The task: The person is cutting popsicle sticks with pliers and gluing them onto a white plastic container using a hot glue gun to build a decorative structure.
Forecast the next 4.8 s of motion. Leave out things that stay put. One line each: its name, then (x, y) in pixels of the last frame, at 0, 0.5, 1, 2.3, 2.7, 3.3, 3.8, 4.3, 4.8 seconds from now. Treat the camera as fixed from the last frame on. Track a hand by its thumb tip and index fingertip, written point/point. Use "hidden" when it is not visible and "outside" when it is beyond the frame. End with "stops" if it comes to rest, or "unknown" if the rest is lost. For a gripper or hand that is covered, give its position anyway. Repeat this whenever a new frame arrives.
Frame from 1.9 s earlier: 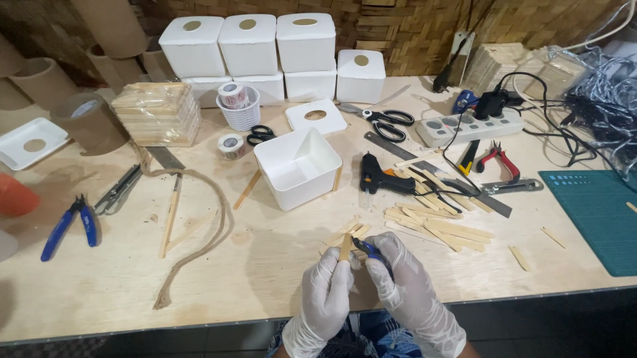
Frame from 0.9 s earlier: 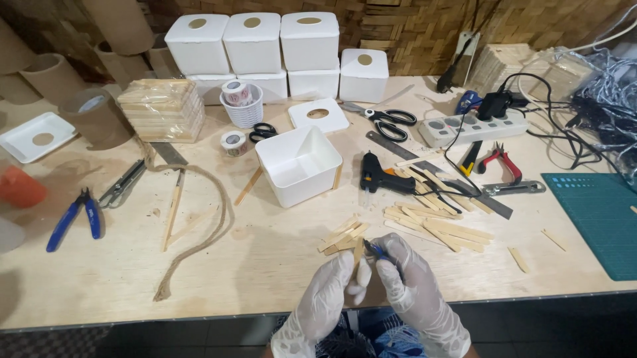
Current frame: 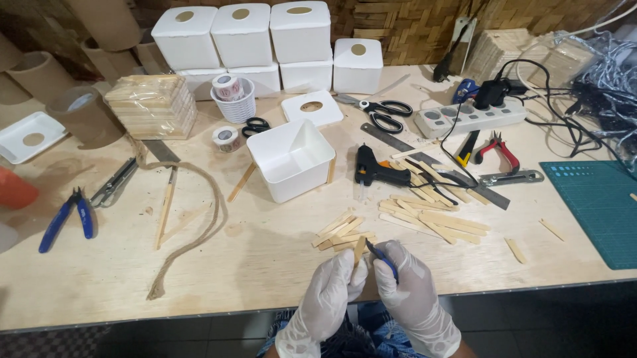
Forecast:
blue-handled cutting pliers: (380, 257) (384, 255) (379, 261) (388, 267) (425, 252) (373, 262) (374, 265) (376, 267) (381, 270)
wooden popsicle stick: (359, 250) (358, 241) (359, 249) (340, 243) (346, 236) (353, 251) (352, 255) (354, 258) (356, 259)
left hand: (346, 249)/(355, 284) (350, 249)/(358, 262) (350, 260)/(360, 263) (343, 268)/(327, 248) (340, 247)/(357, 258) (344, 263)/(355, 267) (343, 267)/(354, 271) (345, 269)/(357, 275) (348, 271)/(358, 279)
right hand: (378, 261)/(375, 260) (392, 264)/(375, 260) (385, 272)/(370, 265) (379, 281)/(357, 249) (416, 261)/(391, 247) (378, 275)/(363, 254) (377, 275)/(365, 266) (380, 279)/(369, 264) (380, 278)/(380, 267)

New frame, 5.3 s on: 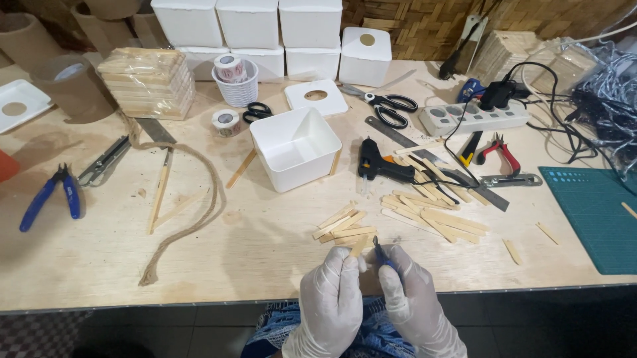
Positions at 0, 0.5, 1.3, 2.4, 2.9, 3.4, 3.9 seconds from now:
blue-handled cutting pliers: (382, 257) (375, 261) (378, 263) (377, 263) (377, 263) (382, 254) (413, 252)
wooden popsicle stick: (358, 248) (357, 252) (361, 256) (359, 254) (361, 256) (361, 252) (369, 267)
left hand: (349, 258)/(361, 263) (348, 262)/(360, 266) (353, 269)/(359, 264) (351, 265)/(359, 267) (353, 267)/(362, 274) (351, 262)/(366, 266) (356, 271)/(363, 274)

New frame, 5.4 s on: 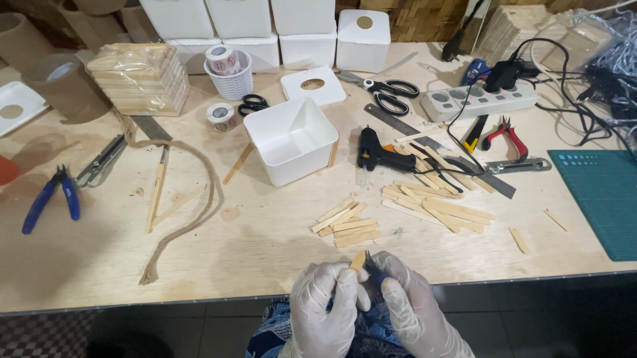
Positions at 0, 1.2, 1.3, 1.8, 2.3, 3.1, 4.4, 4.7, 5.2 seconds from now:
blue-handled cutting pliers: (374, 271) (372, 271) (371, 275) (373, 278) (365, 286) (369, 285) (408, 215) (410, 220) (410, 220)
wooden popsicle stick: (357, 263) (348, 262) (348, 265) (348, 271) (337, 278) (348, 279) (314, 206) (336, 180) (379, 189)
black hot glue gun: (379, 154) (379, 154) (379, 154) (379, 154) (379, 154) (379, 154) (379, 154) (379, 154) (399, 132)
left hand: (351, 271)/(361, 281) (339, 274)/(347, 275) (338, 278)/(347, 277) (339, 283)/(347, 283) (327, 293)/(340, 294) (339, 294)/(348, 293) (313, 216)/(325, 216) (326, 195)/(334, 177) (349, 195)/(362, 184)
right hand: (388, 284)/(368, 260) (384, 286)/(378, 280) (383, 293)/(377, 268) (383, 294)/(371, 265) (366, 298)/(347, 279) (377, 297)/(359, 273) (408, 223)/(428, 196) (399, 183)/(407, 146) (397, 150)/(406, 128)

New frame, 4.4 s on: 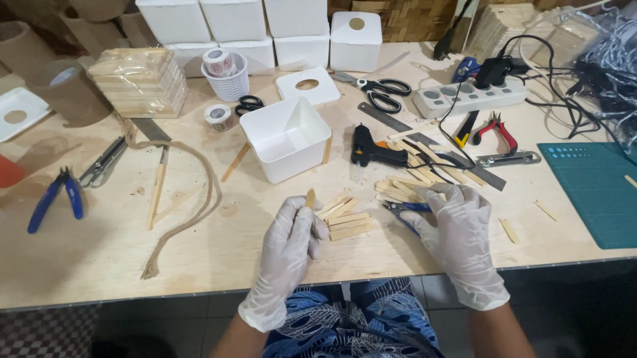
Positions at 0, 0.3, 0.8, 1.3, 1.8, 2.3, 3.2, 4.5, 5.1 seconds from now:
wooden popsicle stick: (310, 201) (330, 176) (371, 182) (341, 163) (325, 168) stops
black hot glue gun: (372, 151) (372, 151) (391, 128) (404, 131) (383, 157) (380, 155) (379, 157) stops
left hand: (308, 210)/(320, 210) (321, 191)/(328, 173) (342, 188)/(355, 178) (324, 177)/(329, 170) (318, 183)/(324, 178) (315, 180)/(317, 182) (313, 183)/(317, 184) (311, 181)/(316, 185) (316, 173)/(322, 179)
right hand: (402, 217)/(421, 190) (393, 179)/(400, 142) (391, 147)/(399, 125) (404, 157)/(412, 167) (379, 173)/(389, 185) (375, 177)/(386, 188) (368, 177)/(380, 186) (365, 178)/(378, 185) (363, 174)/(377, 182)

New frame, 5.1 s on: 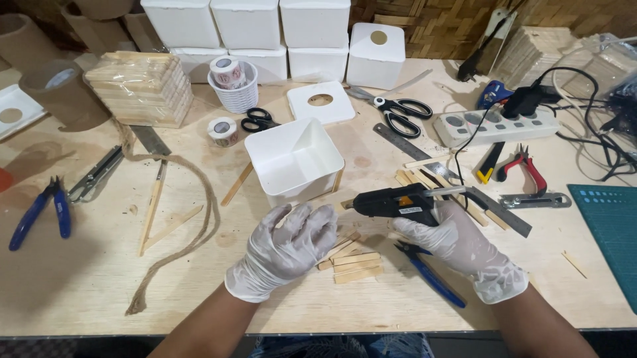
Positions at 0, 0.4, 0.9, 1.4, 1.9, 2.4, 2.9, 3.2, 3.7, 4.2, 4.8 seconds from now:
wooden popsicle stick: (335, 208) (334, 202) (323, 181) (339, 232) (431, 307) (420, 253) (351, 218) (343, 214) stops
black hot glue gun: (395, 203) (395, 203) (394, 174) stops
open white plastic container with sticks on one side: (296, 162) (296, 162) (296, 162) (296, 162) (296, 162) (297, 158) (305, 180) (306, 180) (315, 185) stops
left hand: (324, 214)/(329, 221) (321, 221)/(328, 225) (305, 183)/(300, 184) (345, 253)/(336, 243) (368, 301)/(363, 268) (320, 178)/(322, 163) (319, 209)/(334, 196) (317, 218)/(333, 195) (321, 219)/(331, 191) (338, 224)/(340, 202) (339, 217)/(327, 229)
right hand: (376, 216)/(390, 224) (374, 216)/(388, 219) (399, 193)/(406, 170) (359, 272)/(352, 252) (429, 325)/(415, 327) (427, 268)/(417, 269) (373, 232)/(368, 239) (365, 226)/(360, 234) (369, 223)/(363, 245) (364, 226)/(364, 244) (352, 231)/(390, 189)

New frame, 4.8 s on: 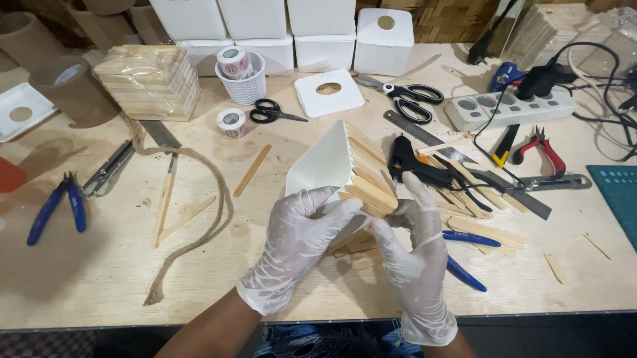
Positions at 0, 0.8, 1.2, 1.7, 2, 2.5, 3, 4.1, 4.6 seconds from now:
wooden popsicle stick: (362, 204) (368, 207) (353, 194) hidden hidden hidden hidden hidden hidden
open white plastic container with sticks on one side: (333, 176) (336, 180) (320, 170) (296, 169) (298, 162) (308, 161) (314, 156) (325, 153) (328, 150)
left hand: (360, 206)/(347, 218) (365, 215)/(351, 221) (350, 200)/(334, 219) (336, 195)/(329, 182) (323, 182)/(333, 180) (339, 191)/(345, 170) (346, 181)/(352, 175) (372, 183)/(360, 169) (349, 174)/(345, 170)
right hand: (373, 221)/(411, 177) (376, 214)/(394, 186) (365, 211)/(389, 176) outside (478, 340)/(506, 307) (436, 302)/(445, 267) (489, 283)/(538, 268) (445, 219)/(449, 207) (379, 182)/(387, 165)

